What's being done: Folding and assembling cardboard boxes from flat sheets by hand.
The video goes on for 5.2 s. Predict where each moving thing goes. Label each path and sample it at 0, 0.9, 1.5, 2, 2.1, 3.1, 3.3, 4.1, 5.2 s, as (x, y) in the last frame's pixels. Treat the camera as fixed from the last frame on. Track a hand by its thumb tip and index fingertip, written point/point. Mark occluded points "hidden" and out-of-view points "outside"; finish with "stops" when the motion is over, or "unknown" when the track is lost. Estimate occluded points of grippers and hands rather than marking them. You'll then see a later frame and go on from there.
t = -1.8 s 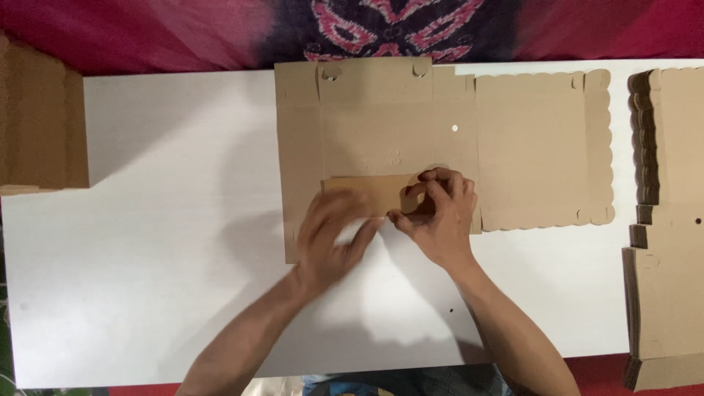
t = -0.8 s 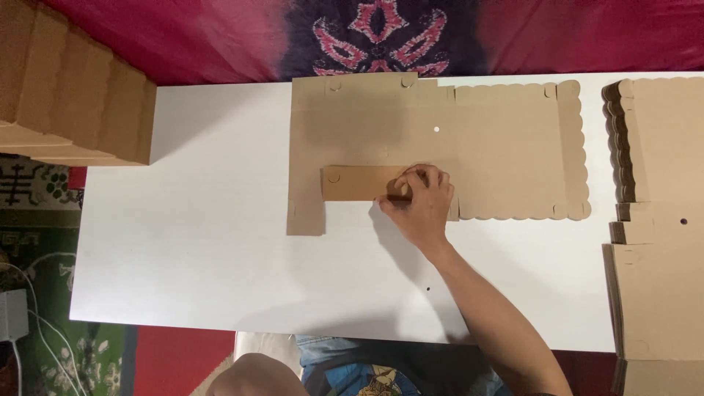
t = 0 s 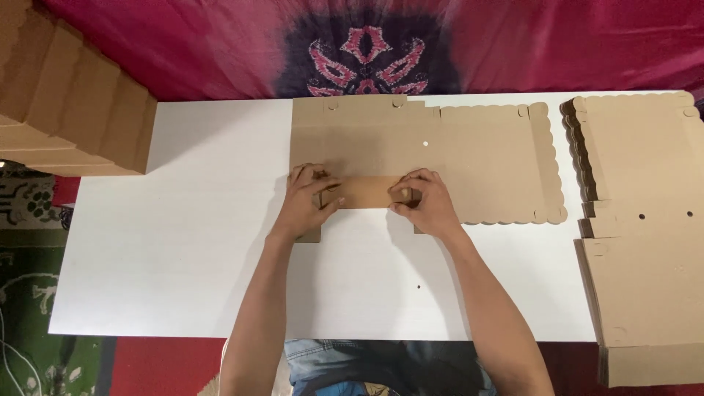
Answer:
left hand: (343, 200)/(342, 181) (334, 213)/(336, 191) (368, 215)/(347, 198) (359, 210)/(343, 192) (356, 210)/(341, 192) (323, 203)/(334, 182) (322, 202)/(334, 181) (322, 204)/(332, 183) (371, 198)/(347, 182)
right hand: (392, 210)/(393, 194) (407, 215)/(395, 203) (381, 213)/(395, 203) (389, 207)/(400, 197) (391, 207)/(399, 196) (411, 204)/(405, 193) (401, 203)/(401, 191) (352, 202)/(366, 191) (390, 200)/(401, 191)

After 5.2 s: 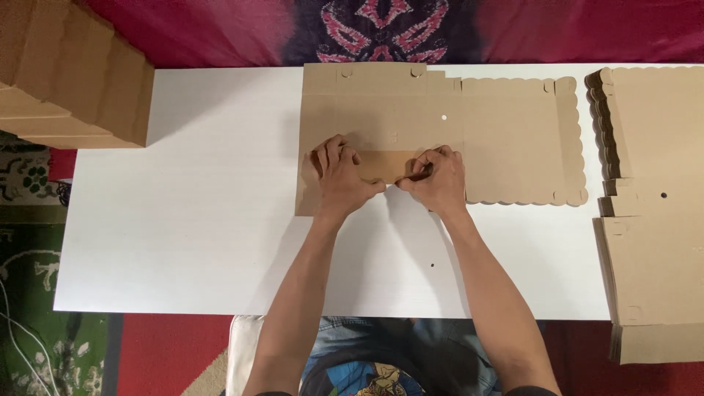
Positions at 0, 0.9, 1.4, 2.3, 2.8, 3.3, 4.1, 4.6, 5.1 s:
left hand: (384, 183)/(359, 166) (366, 188)/(351, 167) (337, 186)/(348, 163) (341, 194)/(346, 175) (364, 194)/(350, 172) (375, 194)/(354, 176) (340, 195)/(333, 175) (339, 196)/(332, 176) (354, 196)/(340, 172)
right hand: (403, 185)/(414, 176) (422, 188)/(425, 179) (425, 189)/(428, 178) (420, 193)/(422, 183) (397, 192)/(410, 186) (387, 192)/(404, 187) (427, 193)/(428, 181) (431, 195)/(429, 182) (416, 194)/(422, 183)

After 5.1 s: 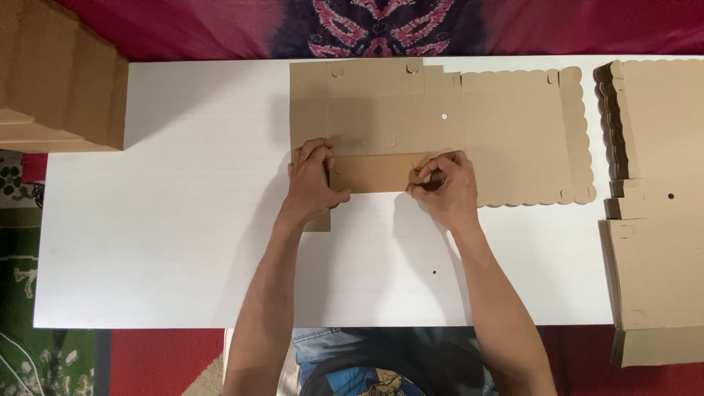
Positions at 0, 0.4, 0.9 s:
left hand: (349, 195)/(334, 169) (362, 195)/(343, 165) (368, 194)/(342, 161)
right hand: (415, 191)/(421, 180) (395, 192)/(412, 171) (383, 190)/(406, 166)

